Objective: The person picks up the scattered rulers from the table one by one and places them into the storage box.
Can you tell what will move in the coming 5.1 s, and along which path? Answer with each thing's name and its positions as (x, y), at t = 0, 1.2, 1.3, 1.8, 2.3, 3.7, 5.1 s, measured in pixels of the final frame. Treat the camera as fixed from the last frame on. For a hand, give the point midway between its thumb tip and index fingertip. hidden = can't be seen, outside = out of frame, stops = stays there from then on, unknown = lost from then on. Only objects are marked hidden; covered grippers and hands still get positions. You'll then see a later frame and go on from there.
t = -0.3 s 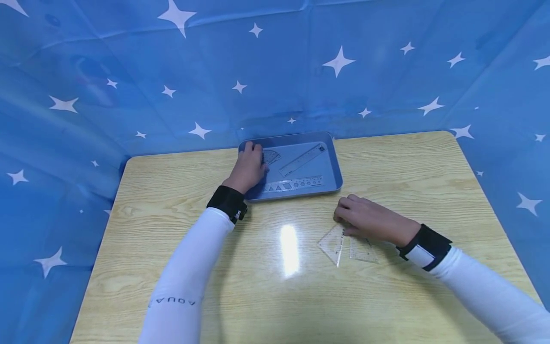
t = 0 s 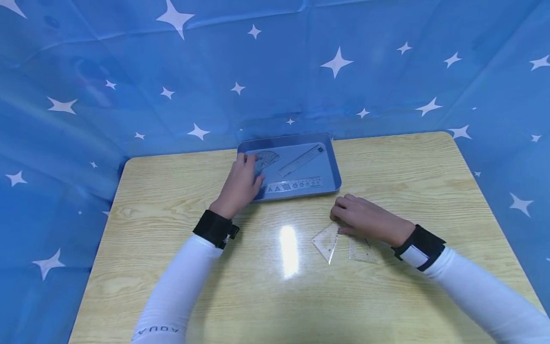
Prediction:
clear plastic triangle ruler: (327, 241) (303, 235) (302, 235) (300, 230) stops
left hand: (260, 166) (270, 223) (274, 226) (289, 234) (286, 232) (287, 231) (288, 223)
right hand: (334, 225) (319, 224) (318, 224) (314, 223) stops

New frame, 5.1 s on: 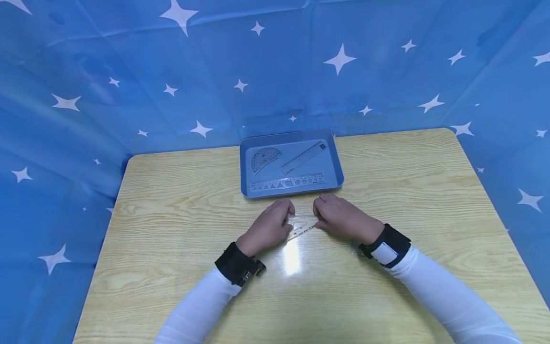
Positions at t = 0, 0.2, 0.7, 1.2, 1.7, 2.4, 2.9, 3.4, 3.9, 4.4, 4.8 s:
clear plastic triangle ruler: (299, 226) (300, 224) (294, 218) (292, 199) (287, 185) (279, 168) (270, 157) (269, 155) stops
left hand: (291, 220) (291, 217) (285, 210) (287, 199) (280, 186) (273, 168) (263, 158) stops
right hand: (315, 221) (315, 220) (309, 212) (304, 196) (297, 185) (294, 171) (309, 168) (320, 170) (336, 191) (351, 216) (352, 220)

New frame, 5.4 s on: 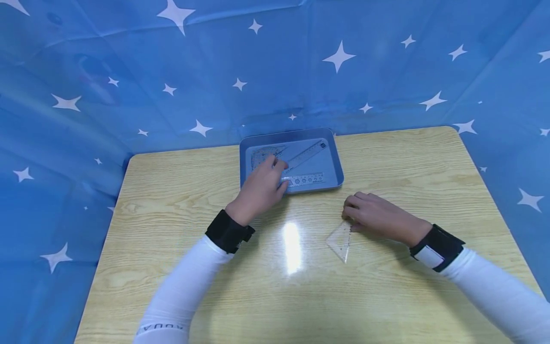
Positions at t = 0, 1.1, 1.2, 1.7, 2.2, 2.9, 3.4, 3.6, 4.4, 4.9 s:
clear plastic triangle ruler: (341, 241) (326, 229) (326, 228) (326, 227) (325, 226) (324, 226) (323, 226) (320, 225) (303, 203) (288, 181)
left hand: (287, 176) (312, 231) (312, 231) (313, 230) (313, 232) (314, 230) (313, 223) (312, 219) (297, 204) (281, 183)
right hand: (345, 223) (342, 223) (342, 223) (341, 223) (340, 223) (341, 222) (340, 222) (338, 221) (315, 199) (299, 180)

